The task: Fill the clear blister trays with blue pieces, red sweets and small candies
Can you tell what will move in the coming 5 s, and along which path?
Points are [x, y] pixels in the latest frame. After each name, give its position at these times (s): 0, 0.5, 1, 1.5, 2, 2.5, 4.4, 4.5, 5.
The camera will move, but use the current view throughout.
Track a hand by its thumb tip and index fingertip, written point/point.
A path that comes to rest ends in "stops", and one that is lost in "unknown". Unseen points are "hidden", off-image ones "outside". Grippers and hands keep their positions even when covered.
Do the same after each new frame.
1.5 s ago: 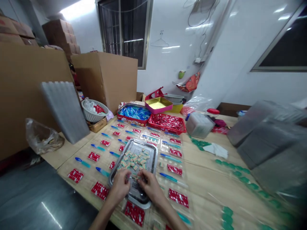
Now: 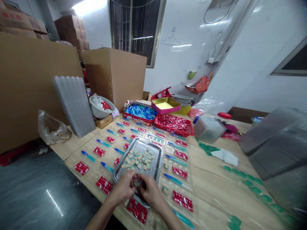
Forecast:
small stack of beige-green candies: [137, 181] [137, 181] [139, 182] [138, 182] [139, 181] [140, 181] [171, 149] stops
left hand: [131, 188]/[140, 177] [132, 185]/[139, 177] [134, 181]/[140, 180] [134, 185]/[141, 180] [135, 185]/[141, 180] [133, 186]/[141, 171] [134, 175]/[136, 170] [132, 173]/[134, 169] [134, 162]/[137, 162]
right hand: [142, 189]/[136, 181] [142, 188]/[138, 183] [144, 188]/[138, 184] [144, 188]/[139, 184] [147, 187]/[142, 183] [145, 187]/[137, 183] [173, 151]/[172, 152] [173, 150]/[171, 151] [148, 160]/[145, 160]

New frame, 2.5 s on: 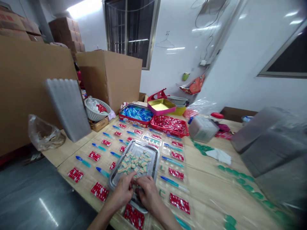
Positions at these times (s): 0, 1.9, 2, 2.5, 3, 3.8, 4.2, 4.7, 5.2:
small stack of beige-green candies: [135, 185] [166, 151] stops
small stack of beige-green candies: hidden hidden hidden hidden hidden [141, 169] [138, 178] [135, 186] [134, 185]
left hand: [128, 190]/[136, 174] [129, 179]/[131, 174] [127, 178]/[130, 173] [130, 165]/[132, 165] [132, 169]/[135, 166] [129, 183]/[132, 182] [129, 191]/[134, 189] [129, 193]/[135, 187] [130, 192]/[137, 184]
right hand: [141, 192]/[132, 187] [168, 152]/[167, 153] [168, 151]/[166, 153] [143, 163]/[140, 163] [144, 167]/[139, 164] [145, 172]/[141, 171] [142, 183]/[139, 180] [142, 194]/[137, 190] [140, 192]/[137, 188]

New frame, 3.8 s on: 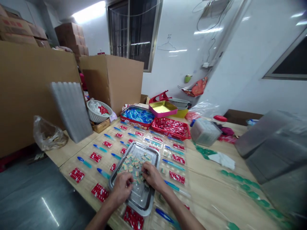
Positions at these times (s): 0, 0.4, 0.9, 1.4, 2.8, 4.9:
small stack of beige-green candies: [142, 171] [138, 181] [135, 188] [135, 188] [133, 187] [172, 138]
left hand: [130, 185]/[133, 184] [130, 193]/[134, 191] [130, 195]/[135, 190] [130, 194]/[137, 187] [129, 188]/[132, 190] unknown
right hand: [147, 175]/[142, 173] [143, 185]/[140, 183] [142, 197]/[138, 193] [141, 195]/[138, 191] [138, 189]/[135, 190] [175, 141]/[171, 140]

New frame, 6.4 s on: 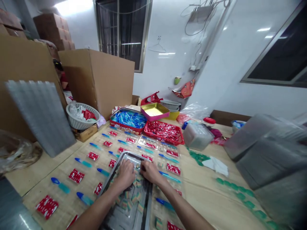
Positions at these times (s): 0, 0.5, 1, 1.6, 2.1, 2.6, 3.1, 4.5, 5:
small stack of beige-green candies: hidden hidden [139, 179] [139, 194] [119, 224] [119, 223] [121, 228] [119, 221] [121, 219]
left hand: [133, 170]/[134, 169] [133, 170]/[136, 168] [125, 181]/[128, 180] [120, 208]/[118, 209] outside/[120, 222] outside/[119, 226] outside [111, 228]/[119, 220] outside/[122, 218]
right hand: [144, 171]/[141, 170] [142, 178]/[139, 176] [141, 183]/[139, 182] [140, 192]/[140, 193] [124, 227]/[124, 226] outside/[122, 226] [133, 228]/outside outside/[122, 229] outside

